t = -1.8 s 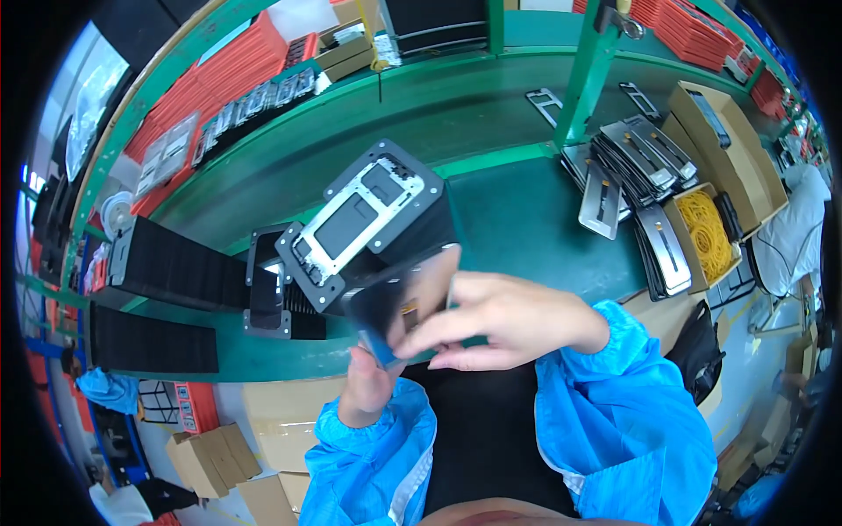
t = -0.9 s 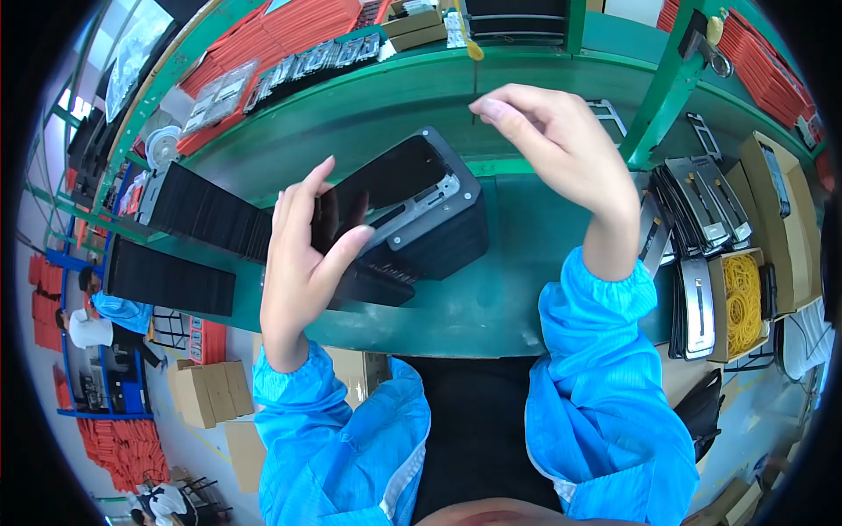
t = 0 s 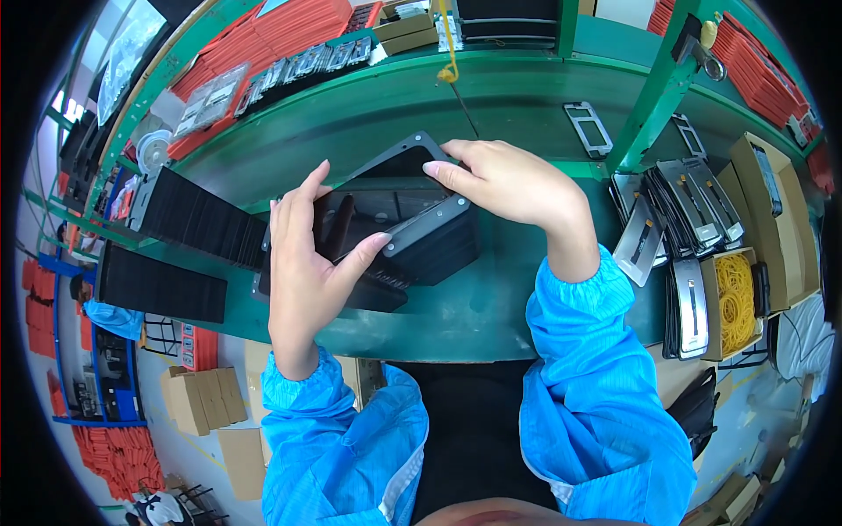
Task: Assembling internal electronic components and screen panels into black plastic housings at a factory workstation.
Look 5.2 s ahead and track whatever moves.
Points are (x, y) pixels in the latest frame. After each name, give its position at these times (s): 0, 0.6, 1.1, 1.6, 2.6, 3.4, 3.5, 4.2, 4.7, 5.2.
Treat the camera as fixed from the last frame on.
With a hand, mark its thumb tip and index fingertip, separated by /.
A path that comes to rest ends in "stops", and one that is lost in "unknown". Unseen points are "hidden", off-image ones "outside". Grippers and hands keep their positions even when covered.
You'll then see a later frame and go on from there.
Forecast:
phone screen panel with flex cable: (384, 208) (382, 211) (378, 217) (374, 222) (351, 196) (277, 246) stops
black plastic fixture tray: (391, 216) (391, 216) (382, 222) (369, 230) (340, 212) (276, 250) stops
silver phone mid-frame: (588, 129) (588, 129) (588, 129) (588, 129) (588, 129) (588, 129) (588, 129) (481, 134) (553, 41) (317, 232)
thin pick tool on yellow cord: (462, 105) (462, 105) (462, 105) (424, 226) (419, 220) (450, 95) (453, 82) stops
left hand: (380, 240)/(326, 169) (354, 233)/(303, 168) (322, 258)/(322, 215) (321, 266)/(328, 223) (323, 258)/(309, 200) (314, 296)/(258, 243) (333, 301)/(282, 223) (369, 287)/(301, 214) (371, 285)/(304, 213) (381, 281)/(292, 207)
right hand: (427, 167)/(458, 177) (427, 170)/(460, 183) (436, 169)/(462, 163) (399, 204)/(376, 188) (391, 239)/(380, 240) (517, 84)/(518, 76) (522, 103)/(526, 95) (505, 130)/(512, 126) (589, 63)/(589, 69) (405, 205)/(420, 194)

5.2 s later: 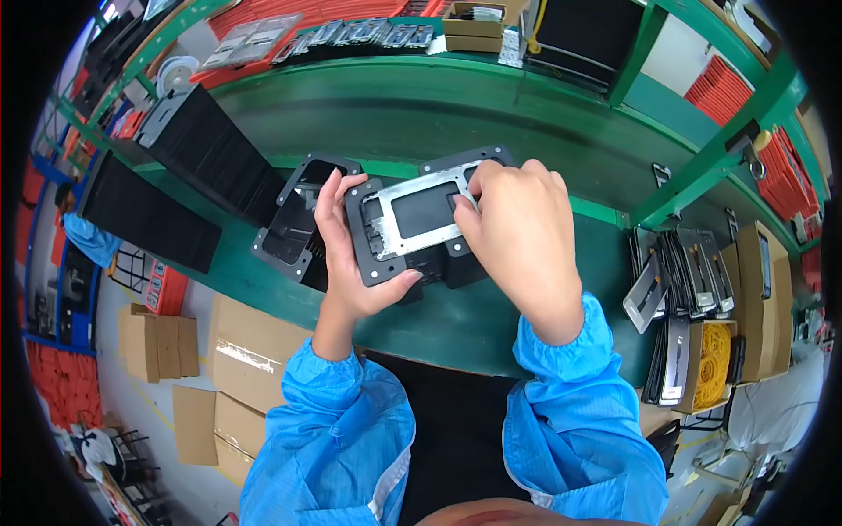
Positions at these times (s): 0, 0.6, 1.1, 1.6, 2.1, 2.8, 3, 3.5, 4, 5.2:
phone screen panel with flex cable: (646, 293) (646, 293) (659, 293) (532, 296) (363, 248) (465, 187) (461, 197) (449, 206) (430, 211) (433, 217)
silver phone mid-frame: (426, 210) (426, 214) (472, 215) (472, 215) (472, 215) (472, 215) (472, 215) hidden hidden hidden
thin pick tool on yellow cord: (530, 55) (530, 55) (530, 55) (530, 55) (530, 55) (530, 55) (530, 55) (530, 55) (530, 55) (453, 275)
left hand: (420, 275)/(338, 171) (403, 276)/(375, 213) (408, 346)/(409, 349) (480, 357)/(548, 300) (289, 315)/(420, 261) (448, 222)/(443, 133) (445, 228)/(443, 135) (425, 241)/(422, 146) (389, 244)/(383, 157) (371, 255)/(381, 218)
right hand: (463, 204)/(480, 197) (445, 203)/(464, 200) (627, 318)/(640, 296) (511, 384)/(501, 365) (504, 351)/(467, 316) (519, 158)/(513, 158) (509, 176)/(505, 171) (491, 189)/(500, 181) (490, 193)/(506, 196) (489, 342)/(476, 320)

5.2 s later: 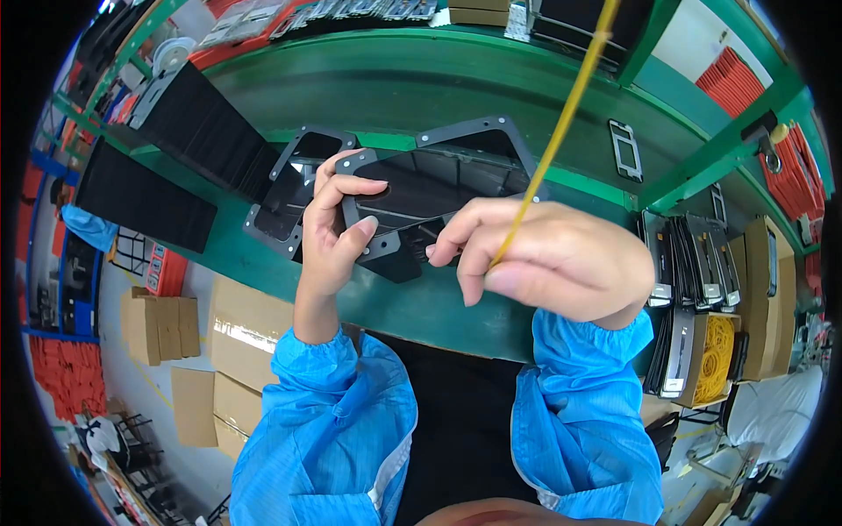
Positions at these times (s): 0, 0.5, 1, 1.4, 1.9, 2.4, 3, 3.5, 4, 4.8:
phone screen panel with flex cable: (434, 188) (436, 183) (305, 162) (292, 180) stops
black plastic fixture tray: (438, 193) (439, 186) (305, 168) (293, 184) stops
silver phone mid-frame: (625, 150) (625, 150) (625, 150) (601, 136) (591, 130) (532, 141) (596, 126) (428, 186) (441, 183) (437, 184)
thin pick tool on yellow cord: (454, 250) (426, 273) (579, 190) (583, 122) stops
left hand: (367, 227)/(379, 188) (399, 263)/(386, 180) (307, 202)/(281, 171) (300, 244)/(258, 200) (406, 254)/(341, 159) (414, 255)/(349, 160) (419, 252)/(323, 155) (419, 250)/(340, 161) (423, 243)/(386, 188) (391, 241)/(362, 190)
right hand: (492, 325)/(479, 299) (428, 312)/(445, 292) (552, 206)/(557, 217) (598, 76)/(591, 62) (575, 136)/(579, 136) (558, 139)/(566, 141) (635, 138)/(637, 139) (466, 183)/(481, 175) (495, 180)/(498, 170) (677, 226)/(693, 211)

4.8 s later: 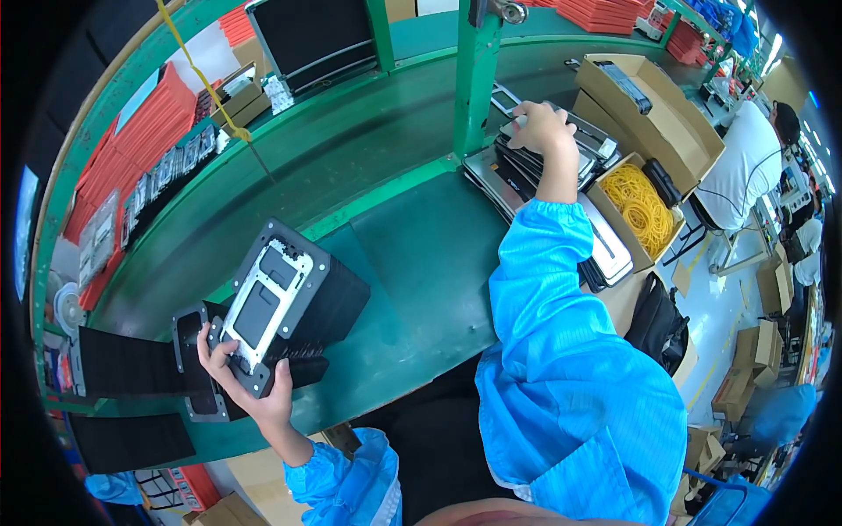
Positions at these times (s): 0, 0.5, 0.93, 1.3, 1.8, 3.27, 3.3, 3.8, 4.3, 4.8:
phone screen panel with flex cable: hidden hidden hidden hidden hidden hidden hidden hidden (423, 206) (313, 359)
bunch of phone screen panels: (550, 138) (546, 135) (550, 127) (562, 132) (550, 108) (504, 176) (503, 175) (506, 174) (488, 194) (488, 194)
left hand: (281, 359)/(232, 342) (282, 360)/(231, 345) (291, 357)/(238, 341) (294, 354)/(233, 337) (298, 357)/(238, 337) (296, 356)/(236, 337) (297, 355)/(237, 336) (297, 354)/(237, 334) (298, 365)/(190, 388) (415, 375)/(361, 328)
right hand: (512, 141)/(517, 116) (509, 117)/(525, 103) (520, 110)/(539, 98) (533, 103)/(540, 97) (573, 90)/(575, 74) (478, 176)/(477, 148) (477, 176)/(476, 148) (490, 168)/(487, 140) (438, 176)/(442, 149) (321, 425)/(293, 404)

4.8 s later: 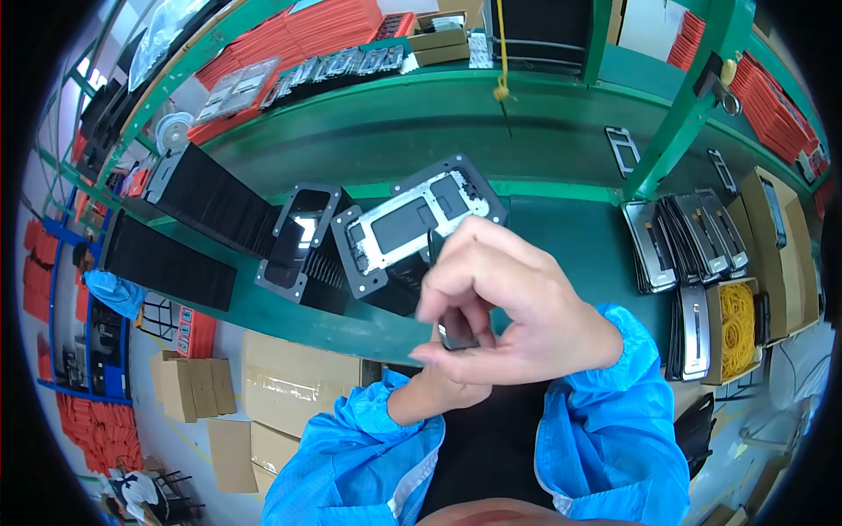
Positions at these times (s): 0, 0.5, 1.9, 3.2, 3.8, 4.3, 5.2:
phone screen panel with flex cable: (447, 296) (442, 301) (431, 203) (417, 226) (425, 227) (418, 227) (302, 220)
black plastic fixture tray: (414, 224) (414, 224) (414, 224) (414, 224) (429, 230) (422, 231) (303, 225)
thin pick tool on yellow cord: (505, 113) (505, 113) (505, 113) (505, 113) (505, 113) (411, 282) (516, 237)
left hand: (511, 361)/(489, 295) (429, 348)/(490, 302) (426, 230)/(393, 165) (361, 270)/(343, 215) (363, 263)/(359, 213) (383, 283)/(379, 236) (331, 258)/(292, 223)
right hand: (437, 358)/(434, 326) (464, 299)/(443, 228) (498, 160)/(507, 165) (467, 194)/(469, 169) (546, 112)/(536, 100) (437, 345)/(449, 342) (494, 234)/(521, 267)

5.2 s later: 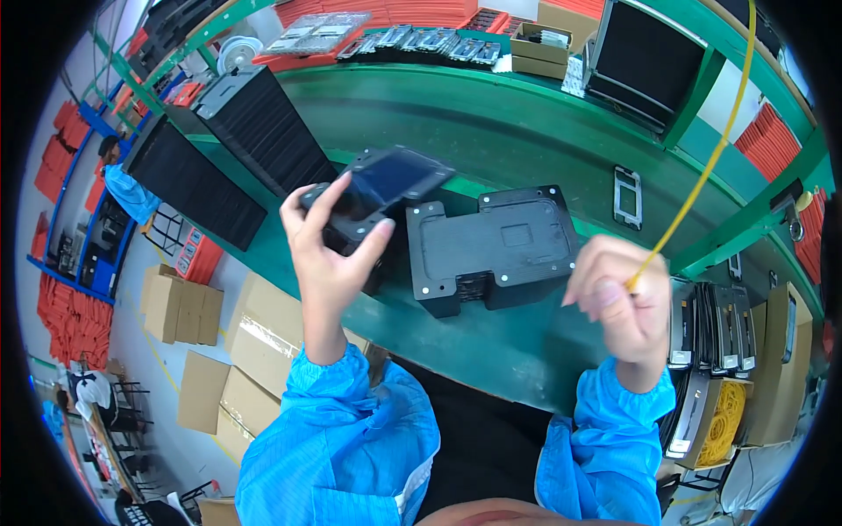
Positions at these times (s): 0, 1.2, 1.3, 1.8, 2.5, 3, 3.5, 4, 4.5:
phone screen panel with flex cable: (375, 187) (362, 195) (351, 199) stops
black plastic fixture tray: (375, 193) (362, 200) (351, 203) (360, 205) stops
silver phone mid-frame: (628, 197) (611, 189) (601, 181) (605, 195) (508, 220) (486, 239) (504, 236) stops
thin pick tool on yellow cord: (612, 289) hidden hidden (562, 208) stops
left hand: (389, 236)/(359, 185) (354, 251)/(298, 211) (336, 251)/(284, 214) (341, 251)/(289, 214) (353, 248)/(297, 208) (355, 249)/(301, 207) (345, 252)/(288, 226) (452, 366)/(450, 354) (518, 399)/(529, 374)
right hand: (597, 281)/(596, 314) (624, 193)/(624, 178) (612, 184)/(613, 172) (609, 187)/(607, 178) (539, 208)/(557, 209) (508, 225)/(515, 211) (601, 203)/(604, 205) (666, 325)/(674, 315) (684, 335)/(690, 323)

